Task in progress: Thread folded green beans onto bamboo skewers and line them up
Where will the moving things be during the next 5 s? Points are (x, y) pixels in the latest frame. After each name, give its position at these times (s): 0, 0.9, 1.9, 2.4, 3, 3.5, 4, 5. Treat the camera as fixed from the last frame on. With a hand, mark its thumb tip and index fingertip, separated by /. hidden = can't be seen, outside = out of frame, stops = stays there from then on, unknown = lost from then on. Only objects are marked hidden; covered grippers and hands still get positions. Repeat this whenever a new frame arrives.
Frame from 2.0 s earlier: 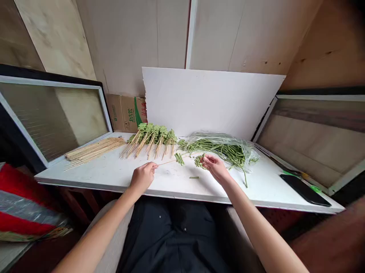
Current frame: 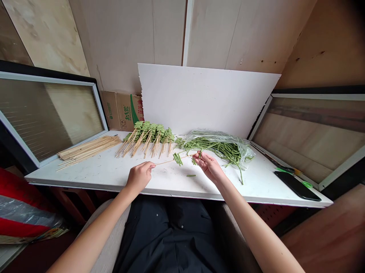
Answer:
short green bean piece: (201, 153) (201, 153) (185, 160) (180, 154) hidden hidden hidden hidden
short green bean piece: (191, 176) (191, 176) (191, 176) (191, 176) (201, 153) stops
right hand: (201, 153)/(198, 153) (202, 152)/(197, 155) (191, 157)/(191, 162) (187, 171)/(188, 170) (202, 153)/(200, 153) stops

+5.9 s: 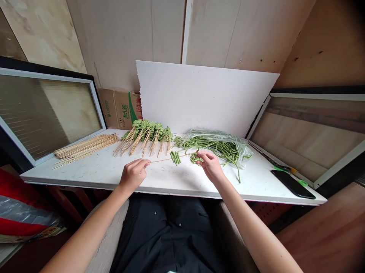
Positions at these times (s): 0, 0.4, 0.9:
short green bean piece: (197, 152) (196, 153) (183, 159)
right hand: (198, 152)/(199, 155) (197, 152)/(197, 156) (184, 161)/(183, 162)

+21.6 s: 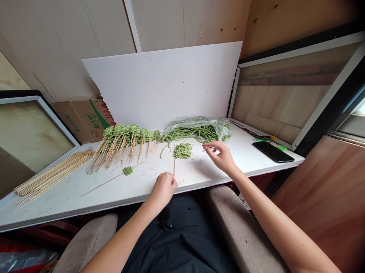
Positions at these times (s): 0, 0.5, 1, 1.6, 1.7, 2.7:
bare bamboo skewer: (175, 165) (179, 164) (185, 164) (179, 159) (177, 160) (158, 168)
left hand: (171, 182)/(169, 184) (178, 179)/(175, 182) (184, 178)/(182, 181) (177, 171)/(181, 176) (174, 171)/(179, 173) (150, 190)/(156, 187)

